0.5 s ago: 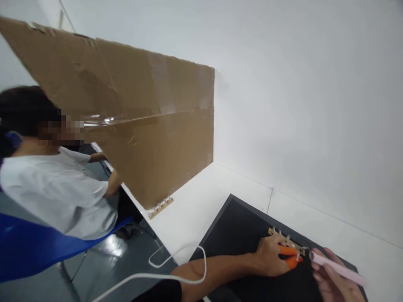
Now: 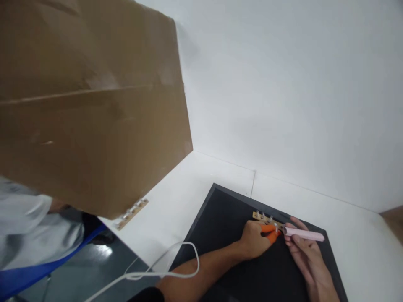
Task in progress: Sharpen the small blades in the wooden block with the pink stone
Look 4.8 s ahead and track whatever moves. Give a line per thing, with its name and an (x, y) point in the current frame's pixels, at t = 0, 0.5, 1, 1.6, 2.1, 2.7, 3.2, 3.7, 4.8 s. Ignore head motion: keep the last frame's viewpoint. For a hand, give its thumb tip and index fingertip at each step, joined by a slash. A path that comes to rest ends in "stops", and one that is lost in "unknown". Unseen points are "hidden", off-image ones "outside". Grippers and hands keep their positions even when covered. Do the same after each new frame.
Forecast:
pink sharpening stone: (304, 234) (302, 230) (300, 226) (301, 227) (313, 231) (314, 235) (306, 243) (313, 237) (315, 237)
right hand: (292, 233)/(292, 219) (291, 234)/(293, 223) (293, 229)/(294, 220) (291, 231)/(296, 219) (297, 230)/(312, 224) (298, 235)/(308, 232) (292, 243)/(295, 234) (299, 241)/(305, 236) (301, 242)/(306, 237)

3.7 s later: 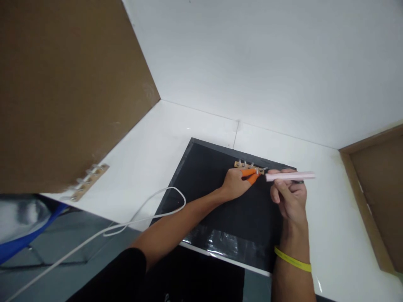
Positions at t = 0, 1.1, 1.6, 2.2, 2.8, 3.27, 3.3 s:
pink sharpening stone: (290, 176) (293, 176) (293, 177) (293, 181) (295, 180) (295, 181) (298, 180)

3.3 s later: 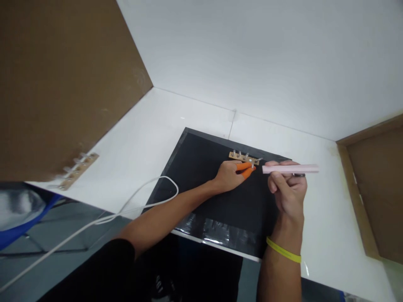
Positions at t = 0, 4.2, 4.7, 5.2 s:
small metal blade: (253, 165) outside outside (237, 254)
left hand: (252, 169)/(253, 168) outside outside (236, 260)/(234, 250)

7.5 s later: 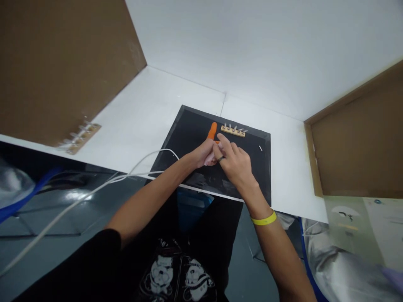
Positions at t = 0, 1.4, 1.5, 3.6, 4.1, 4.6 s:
wooden block with small blades: (233, 132) (239, 143) (248, 169) hidden hidden hidden
wooden block with small blades: (84, 138) (84, 138) (84, 138) (83, 141) (101, 141) (108, 131)
right hand: (220, 150)/(212, 146) (250, 152)/(261, 140) (262, 183)/(266, 176) (191, 221)/(189, 212) (194, 217)/(193, 209) (190, 217)/(189, 206)

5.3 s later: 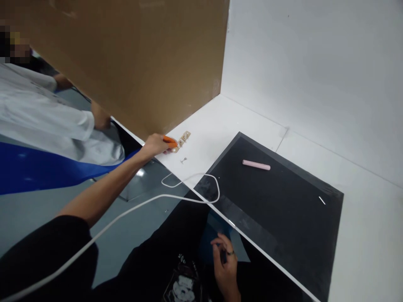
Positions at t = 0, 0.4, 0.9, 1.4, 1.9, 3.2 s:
wooden block with small blades: (182, 141) (185, 144) (189, 143) (192, 142) (194, 143) (253, 152)
left hand: (176, 146)/(175, 144) (187, 149)/(184, 147) (181, 138)/(181, 126) (182, 141)/(184, 132) (182, 146)/(183, 131) (196, 167)/(197, 158)

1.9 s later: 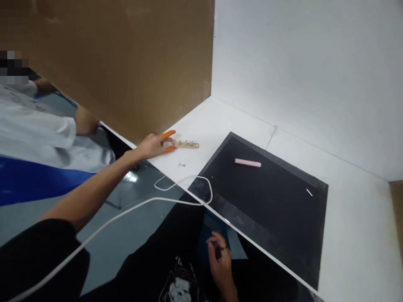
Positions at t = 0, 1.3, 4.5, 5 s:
wooden block with small blades: (186, 144) (245, 151) stops
small metal blade: (181, 164) (181, 164) (237, 145) hidden
left hand: (175, 148)/(176, 133) (189, 168)/(190, 159) (232, 149)/(230, 141) (232, 148)/(230, 147)

